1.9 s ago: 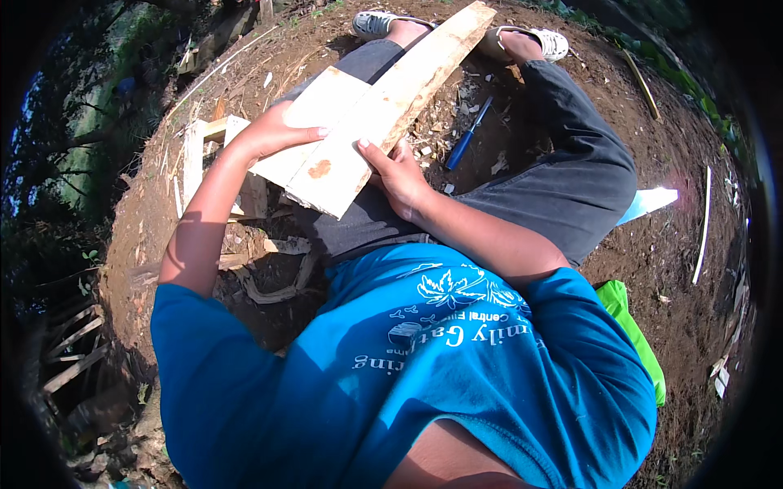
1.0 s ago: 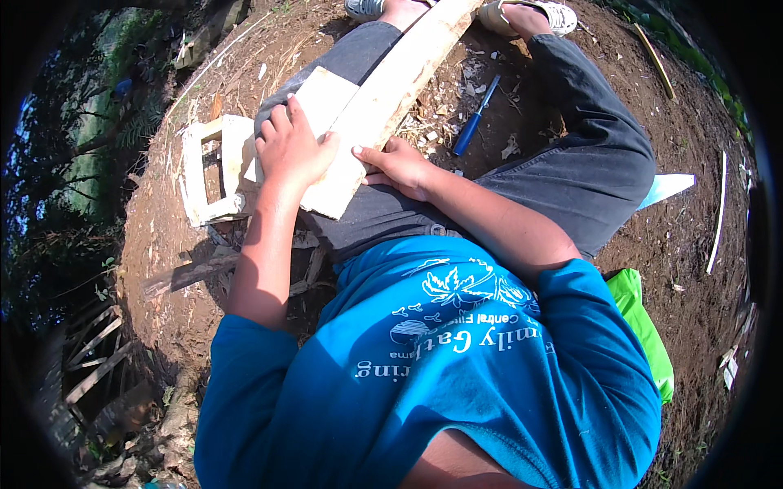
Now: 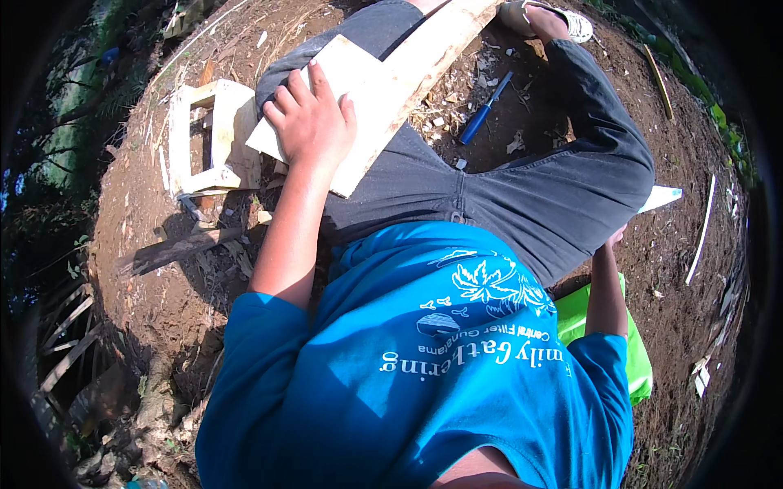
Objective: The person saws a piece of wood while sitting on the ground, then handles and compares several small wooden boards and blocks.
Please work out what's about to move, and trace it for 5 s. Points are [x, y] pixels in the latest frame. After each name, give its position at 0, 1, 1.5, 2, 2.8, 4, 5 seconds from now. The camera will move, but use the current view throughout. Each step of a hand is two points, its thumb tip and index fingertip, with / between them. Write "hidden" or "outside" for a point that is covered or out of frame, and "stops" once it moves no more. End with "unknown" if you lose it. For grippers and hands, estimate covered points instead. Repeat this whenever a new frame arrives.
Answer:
long wooden plank: [407, 71] [419, 65] [427, 57] [425, 54] [426, 58] [415, 68] [409, 77]
red-handled hand saw: [651, 200] [562, 52] [411, 65] [407, 66] [449, 93] stops
left hand: [342, 98]/[310, 64] [351, 96]/[343, 60] stops
right hand: [617, 191]/[618, 196] [597, 86]/[577, 68] [464, 99]/[461, 96] [458, 95]/[462, 92] [509, 131]/[509, 131] [512, 135]/[510, 136] [515, 141]/[512, 142]

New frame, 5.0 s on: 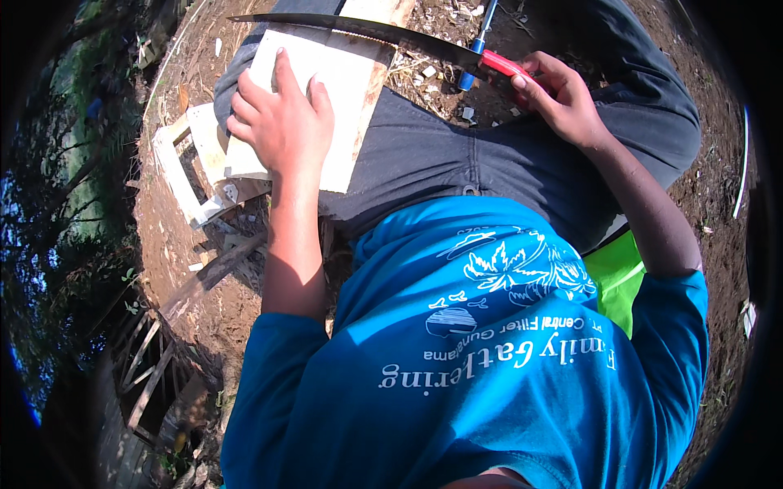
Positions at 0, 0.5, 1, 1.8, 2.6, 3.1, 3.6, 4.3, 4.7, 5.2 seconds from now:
long wooden plank: [367, 39] [363, 44] [362, 43] [359, 41] [366, 50] [370, 38] [363, 46] [368, 45] outside outside
short wooden board: [275, 98] [276, 98] [276, 96] [276, 98] [275, 97] [275, 96] [277, 98] [276, 95] [276, 90] [229, 63]
red-handled hand saw: [422, 44] [369, 26] [372, 31] [364, 23] [394, 36] [416, 24] [346, 21] [412, 45] [437, 17] outside
left hand: [313, 82]/[283, 51] [314, 82]/[284, 50] [316, 82]/[284, 51] [314, 82]/[281, 52] [315, 83]/[283, 55] [316, 81]/[284, 51] [315, 81]/[283, 52] [315, 81]/[284, 51] [312, 83]/[261, 54] [238, 42]/[224, 35]
right hand: [517, 80]/[516, 79] [442, 49]/[448, 40] [447, 59]/[447, 50] [436, 43]/[440, 38] [476, 71]/[480, 64] [490, 54]/[490, 48] [410, 21]/[420, 33] [494, 86]/[495, 83] [502, 48]/[493, 49] [535, 24]/[521, 27]

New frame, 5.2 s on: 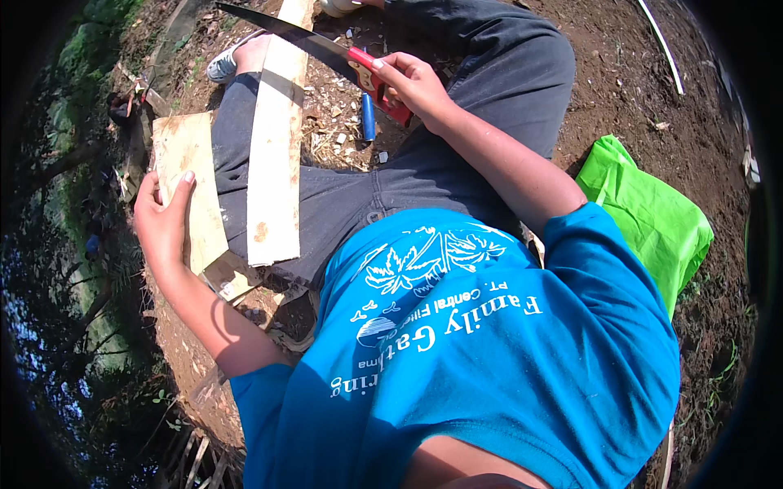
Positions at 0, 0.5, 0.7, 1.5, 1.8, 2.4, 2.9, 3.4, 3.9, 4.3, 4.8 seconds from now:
long wooden plank: [280, 98] [280, 98] [280, 98] [284, 96] [275, 95] [274, 70] [272, 73] [273, 67] [271, 73] stops
short wooden board: [191, 189] [566, 43] [614, 67] stops
red-handled hand saw: [324, 51] [310, 38] [329, 36] [357, 34] [337, 24] [282, 84] [273, 83] [274, 73] [304, 72] [293, 66] [287, 69]
left hand: [187, 174]/[178, 172] [642, 25]/[612, 11] [641, 44]/[608, 11] [308, 167]/[256, 164] [287, 152]/[240, 131] [256, 126]/[233, 103] [230, 103]/[233, 112] [229, 93]/[235, 109] stops
right hand: [374, 63]/[371, 71] [354, 73]/[356, 48] [371, 68]/[371, 51] [394, 51]/[392, 57] [396, 56]/[389, 48] [371, 120]/[348, 74] [339, 104]/[327, 83] [342, 93]/[329, 75] [392, 96]/[375, 76] [373, 84]/[358, 66] [363, 84]/[347, 66]

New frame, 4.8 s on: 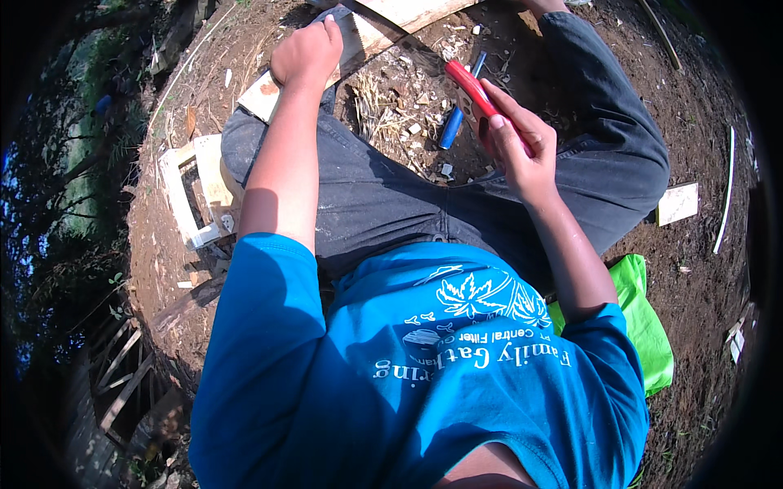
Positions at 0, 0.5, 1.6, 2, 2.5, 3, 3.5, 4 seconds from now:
long wooden plank: [377, 24] [390, 13] [265, 52] [238, 50] outside hidden hidden outside
red-handled hand saw: [422, 45] [452, 41] outside outside hidden hidden hidden hidden
wooden box frame: [199, 189] [199, 189] [199, 189] [199, 189] [205, 191] [147, 171] outside [334, 58]
left hand: [329, 21]/[321, 39] [330, 15]/[318, 33] [260, 41]/[252, 49] [149, 105]/[133, 100] [222, 169]/[214, 173] [116, 212]/[121, 201] [144, 16]/[161, 11] [280, 49]/[286, 50]
right hand: [494, 117]/[485, 83] [507, 121]/[500, 87] [398, 23]/outside outside outside unknown

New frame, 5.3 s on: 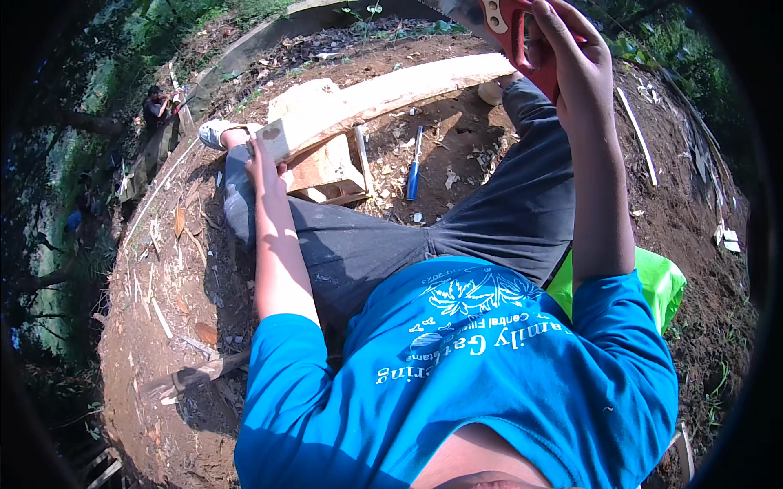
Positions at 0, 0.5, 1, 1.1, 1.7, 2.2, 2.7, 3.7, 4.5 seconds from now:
long wooden plank: [385, 93] [383, 104] [367, 106] [365, 109] [381, 108] [369, 108] [370, 106] [370, 111] [366, 110]
red-handled hand saw: [471, 15] [521, 50] [447, 87] [434, 90] [421, 96] [396, 86] [410, 100] [407, 107] [383, 92]
left hand: [251, 133]/[268, 148] [278, 115]/[293, 132] [276, 120]/[284, 140] [274, 125]/[275, 143] [335, 95]/[315, 105] stops
right hand: [538, 2]/outside [600, 77]/[587, 48] [498, 103]/[488, 89] [481, 107]/[473, 96] [455, 122]/[450, 108] [423, 102]/[420, 90] [440, 129]/[436, 110] [444, 132]/[441, 114] [398, 91]/[394, 81]

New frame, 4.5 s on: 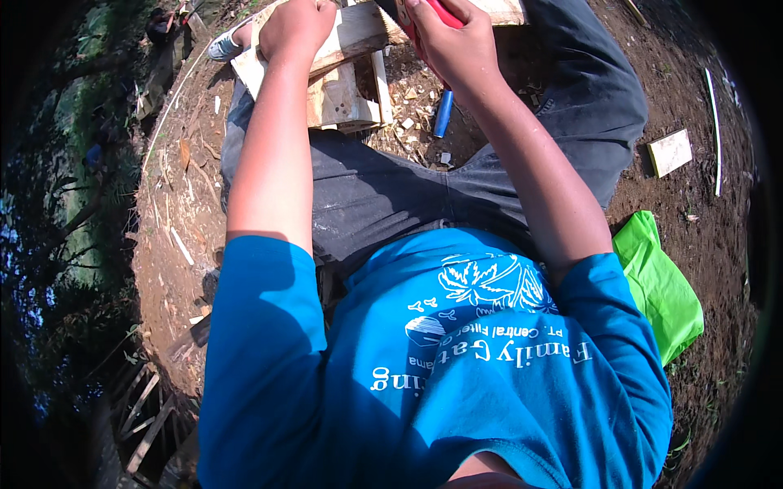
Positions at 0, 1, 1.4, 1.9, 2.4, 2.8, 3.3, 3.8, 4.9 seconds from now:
red-handled hand saw: [394, 10] [385, 3] [448, 69] [417, 39] [403, 21] [447, 53] [441, 52] [408, 31] [390, 8]
left hand: [323, 10]/[308, 15] [292, 16]/[277, 34] [287, 25]/[278, 29] [291, 22]/[282, 25] [288, 21]/[284, 27] [290, 27]/[286, 32] [295, 27]/[290, 34] [295, 29]/[286, 34] [309, 25]/[287, 45]
right hand: [417, 9]/outside [400, 13]/outside [513, 152]/[512, 103] [473, 101]/[471, 61] [432, 12]/outside [517, 98]/[512, 57] [503, 94]/[500, 53] [427, 19]/outside [429, 30]/[427, 3]

